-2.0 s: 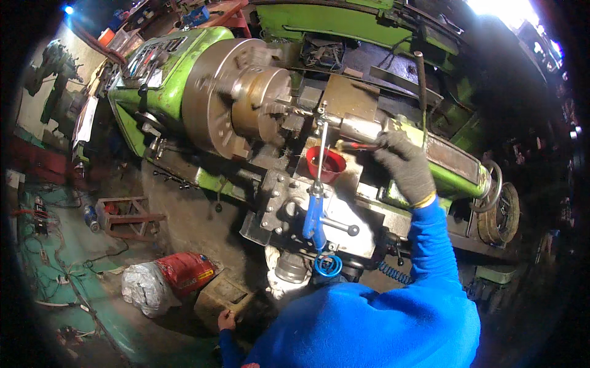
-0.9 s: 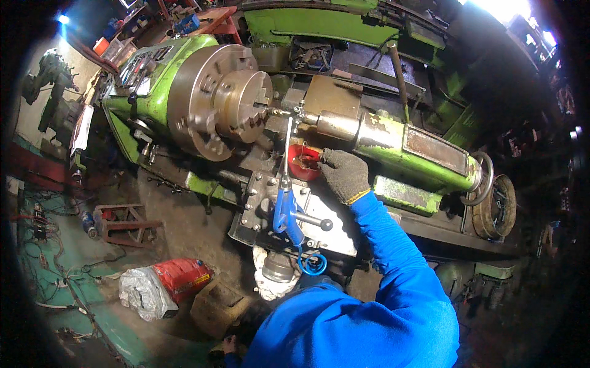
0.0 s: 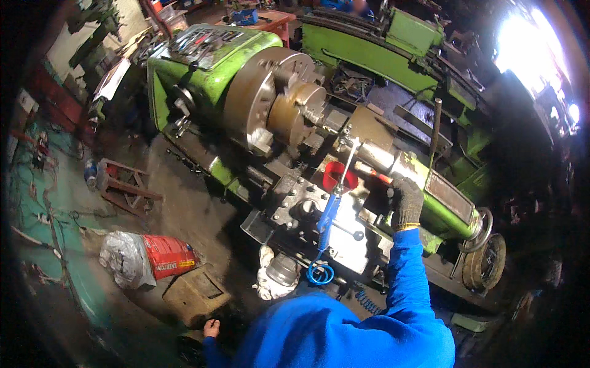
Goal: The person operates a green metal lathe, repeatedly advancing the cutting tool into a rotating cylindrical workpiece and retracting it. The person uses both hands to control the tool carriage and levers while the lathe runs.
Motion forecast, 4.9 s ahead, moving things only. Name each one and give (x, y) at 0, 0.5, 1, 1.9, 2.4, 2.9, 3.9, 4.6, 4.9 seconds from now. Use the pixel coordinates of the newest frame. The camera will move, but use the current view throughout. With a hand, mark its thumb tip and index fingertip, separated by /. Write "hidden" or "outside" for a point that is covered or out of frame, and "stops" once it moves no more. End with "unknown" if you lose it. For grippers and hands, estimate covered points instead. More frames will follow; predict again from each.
small red-handled brush: (372, 173) (330, 123) (333, 122) (328, 129) (361, 131) (372, 180) (354, 180) hidden hidden
left hand: (218, 320)/(213, 320) (220, 326)/(217, 326) (225, 333)/(224, 333) (223, 326)/(219, 327) (225, 329)/(222, 328) (215, 319)/(214, 320) (216, 310)/(214, 311) (208, 290)/(207, 291) (210, 290)/(207, 291)
right hand: (394, 184)/(392, 181) (355, 121)/(356, 119) (347, 116)/(351, 115) (346, 128)/(349, 125) (379, 143)/(379, 141) (389, 190)/(390, 184) (366, 183)/(370, 178) (382, 175)/(387, 170) (373, 176)/(379, 172)

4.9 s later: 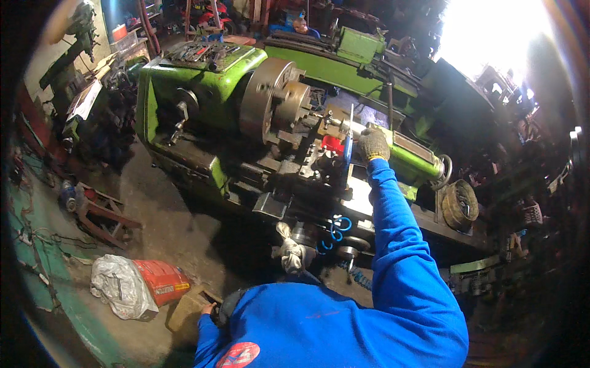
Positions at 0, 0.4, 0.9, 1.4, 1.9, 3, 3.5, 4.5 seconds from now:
left hand: (221, 300)/(217, 304) (218, 297)/(217, 300) (218, 296)/(216, 300) (217, 291)/(212, 289) (216, 285)/(213, 284) (216, 298)/(214, 284) (215, 282)/(213, 285) (222, 274)/(219, 277)

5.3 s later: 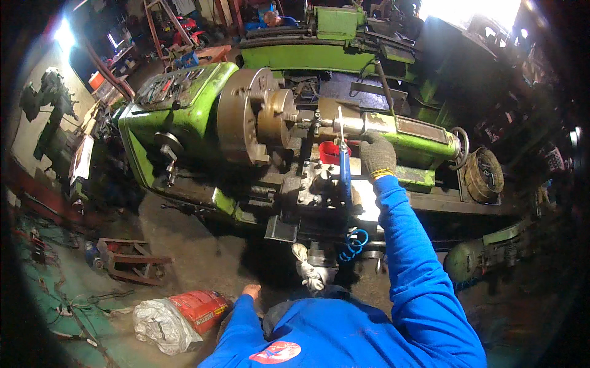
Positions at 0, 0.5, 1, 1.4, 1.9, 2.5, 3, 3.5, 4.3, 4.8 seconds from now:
small red-handled brush: (351, 142) (357, 143) (358, 144) (357, 144) (357, 143) (360, 144) (359, 149) (345, 150) (338, 153) (345, 149)
bent lathe control lever with black knob: hidden hidden hidden hidden (235, 211) (241, 211) (241, 226) stops
left hand: (261, 285)/(260, 288) (259, 270)/(257, 274) (259, 268)/(256, 271) (249, 248)/(250, 253) (232, 217)/(237, 221) (245, 223)/(236, 218) (256, 251)/(245, 244) (258, 324)/(254, 327) (260, 321)/(251, 322) (265, 325)/(261, 324)
right hand: (364, 142)/(365, 136) (369, 142)/(371, 133) (368, 143)/(371, 135) (370, 143)/(371, 136) (370, 144)/(373, 136) (374, 146)/(376, 138) (378, 148)/(375, 142) (358, 157)/(355, 143) (351, 165)/(346, 149) (359, 151)/(357, 142)

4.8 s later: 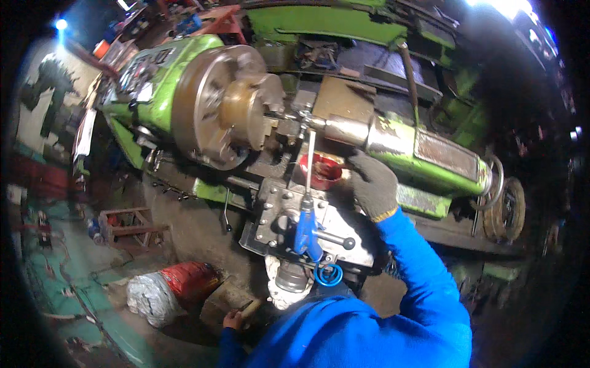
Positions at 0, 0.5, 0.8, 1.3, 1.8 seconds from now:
small red-handled brush: (336, 167) (360, 134) (308, 107) (293, 109) (285, 112)
left hand: (242, 314)/(239, 311) (252, 306)/(251, 304) (254, 309)/(252, 308) (262, 322)/(261, 323) (254, 315)/(251, 315)
right hand: (354, 173)/(355, 159) (387, 137)/(385, 133) (329, 100)/(333, 92) (306, 97)/(310, 89) (301, 98)/(307, 92)

